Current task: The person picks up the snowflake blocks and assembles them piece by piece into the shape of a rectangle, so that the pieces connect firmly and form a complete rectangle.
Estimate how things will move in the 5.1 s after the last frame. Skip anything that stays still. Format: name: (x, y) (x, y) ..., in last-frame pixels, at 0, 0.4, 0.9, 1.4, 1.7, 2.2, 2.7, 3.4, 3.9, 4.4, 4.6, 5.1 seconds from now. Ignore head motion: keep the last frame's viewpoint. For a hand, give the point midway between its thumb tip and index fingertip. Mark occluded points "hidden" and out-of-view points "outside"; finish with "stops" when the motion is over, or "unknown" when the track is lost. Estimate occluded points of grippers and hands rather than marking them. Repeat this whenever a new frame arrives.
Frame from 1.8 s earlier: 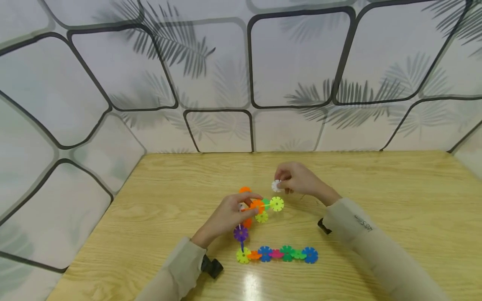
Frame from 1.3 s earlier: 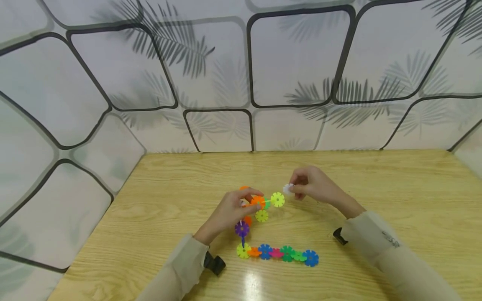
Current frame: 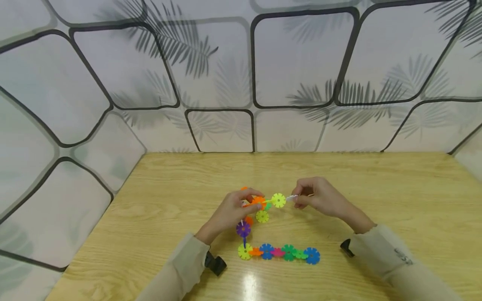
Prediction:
multicolored snowflake block assembly: (243, 229) (244, 230) (241, 227) (240, 229) (237, 230) (229, 230) (223, 232) (223, 231) (226, 230) (230, 230) stops
white snowflake block: (292, 197) (291, 199) (286, 201) (286, 199) (283, 198) (274, 197) (266, 196) (268, 196) (272, 196) (276, 197) stops
green snowflake block: (267, 206) (267, 206) (267, 206) (267, 206) (267, 206) (267, 206) (267, 206) (266, 202) (276, 196) (287, 194) stops
left hand: (263, 201) (264, 201) (263, 199) (263, 201) (260, 202) (249, 200) (242, 201) (243, 201) (247, 201) (251, 201) (252, 201) (255, 201)
right hand: (293, 201) (290, 202) (287, 206) (287, 203) (286, 200) (275, 197) (268, 200) (267, 200) (275, 195) (285, 192) stops

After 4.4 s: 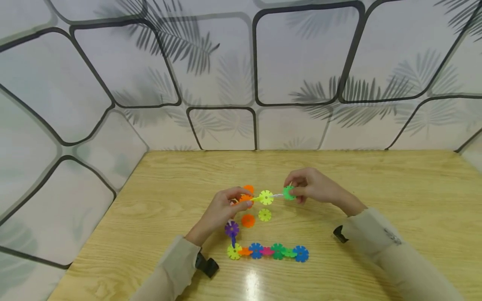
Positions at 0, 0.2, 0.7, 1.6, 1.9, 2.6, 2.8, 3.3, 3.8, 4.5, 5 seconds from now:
multicolored snowflake block assembly: (232, 229) (232, 228) (235, 228) (237, 228) (237, 227) (228, 226) (224, 229) (216, 234) (209, 235) (217, 251) (240, 274)
white snowflake block: (278, 196) (279, 195) (281, 195) (280, 192) (280, 193) (273, 196) (269, 198) (261, 201) (253, 201) (234, 197) (242, 217)
green snowflake block: (289, 193) (291, 193) (293, 193) (290, 192) (289, 192) (283, 197) (278, 198) (270, 201) (263, 201) (241, 193) (246, 212)
left hand: (253, 200) (254, 200) (257, 200) (257, 198) (258, 198) (250, 200) (246, 201) (238, 204) (229, 205) (219, 213) (233, 238)
right hand: (287, 191) (289, 191) (290, 191) (288, 191) (288, 191) (285, 191) (282, 188) (269, 188) (266, 202) (265, 208) (268, 205)

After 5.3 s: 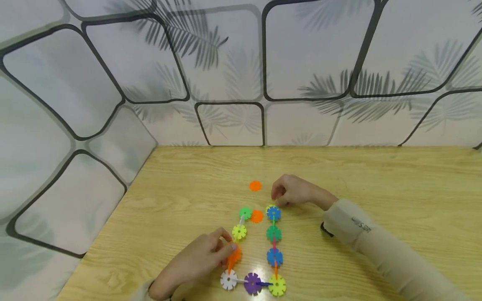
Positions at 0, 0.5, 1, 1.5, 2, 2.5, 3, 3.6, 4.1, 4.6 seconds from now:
multicolored snowflake block assembly: (252, 283) (251, 285) (249, 279) (282, 268) (300, 265) (306, 266) (306, 265) (308, 268) (298, 275) (294, 276)
white snowflake block: (242, 222) (252, 216) (260, 210) (269, 204) (278, 203) (278, 204) (277, 205) (277, 208) (261, 217) (258, 219)
green snowflake block: (246, 213) (243, 214) (245, 205) (269, 195) (277, 192) (277, 194) (277, 195) (276, 198) (261, 207) (257, 208)
yellow snowflake block: (270, 208) (270, 209) (277, 203) (288, 188) (289, 192) (286, 192) (285, 192) (285, 196) (271, 205) (267, 206)
left hand: (236, 242) (243, 214) (248, 206) (271, 195) (281, 192) (277, 196) (277, 196) (277, 199) (262, 209) (257, 209)
right hand: (276, 202) (273, 205) (279, 204) (289, 189) (293, 194) (290, 195) (288, 196) (288, 199) (272, 177) (257, 183)

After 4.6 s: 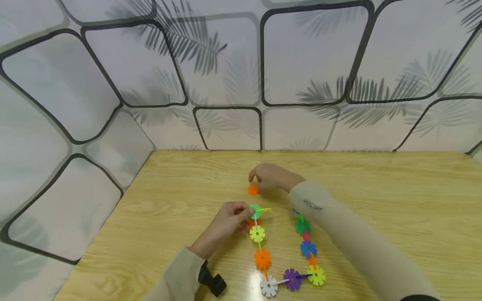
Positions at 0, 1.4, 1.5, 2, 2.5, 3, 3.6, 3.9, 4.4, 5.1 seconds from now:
multicolored snowflake block assembly: (292, 279) (291, 276) (289, 274) (287, 268) (289, 268) (292, 268) (295, 269) (295, 268) (295, 268) (284, 282)
white snowflake block: (256, 222) (264, 215) (263, 213) (262, 207) (263, 207) (267, 208) (265, 209) (264, 209) (265, 210) (251, 222)
green snowflake block: (255, 212) (264, 204) (263, 203) (262, 197) (263, 198) (265, 197) (263, 198) (263, 198) (262, 199) (249, 210)
yellow snowflake block: (265, 210) (275, 204) (274, 202) (273, 197) (274, 197) (276, 196) (274, 197) (274, 198) (273, 198) (262, 209)
orange snowflake block: (252, 190) (273, 186) (275, 186) (283, 191) (286, 194) (287, 195) (284, 196) (283, 197) (283, 197) (271, 209)
left hand: (255, 213) (264, 205) (265, 203) (264, 193) (268, 192) (271, 193) (271, 196) (272, 196) (272, 196) (259, 209)
right hand: (255, 186) (275, 184) (277, 184) (284, 190) (285, 190) (286, 192) (284, 194) (283, 195) (282, 192) (261, 198)

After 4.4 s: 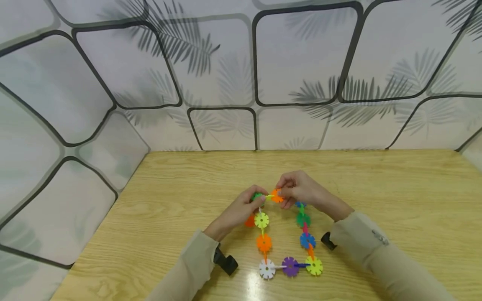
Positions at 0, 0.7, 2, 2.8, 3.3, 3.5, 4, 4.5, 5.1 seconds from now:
multicolored snowflake block assembly: (291, 267) (279, 281) (257, 287) (272, 269) (271, 268) (272, 269) (273, 270) (274, 270) (267, 274)
white snowflake block: (260, 210) (246, 222) (233, 224) (248, 211) hidden hidden hidden hidden hidden
green snowflake block: (258, 199) (245, 209) (232, 212) (247, 199) stops
yellow snowflake block: (268, 197) (257, 208) (241, 211) (256, 198) stops
orange snowflake block: (277, 196) (266, 208) (251, 210) (266, 197) stops
orange snowflake block: (250, 222) (250, 222) (259, 201) (278, 193) (275, 194) stops
left hand: (267, 196) (254, 209) (244, 213) (262, 197) stops
right hand: (276, 192) (256, 198) (261, 203) (280, 194) (277, 196) stops

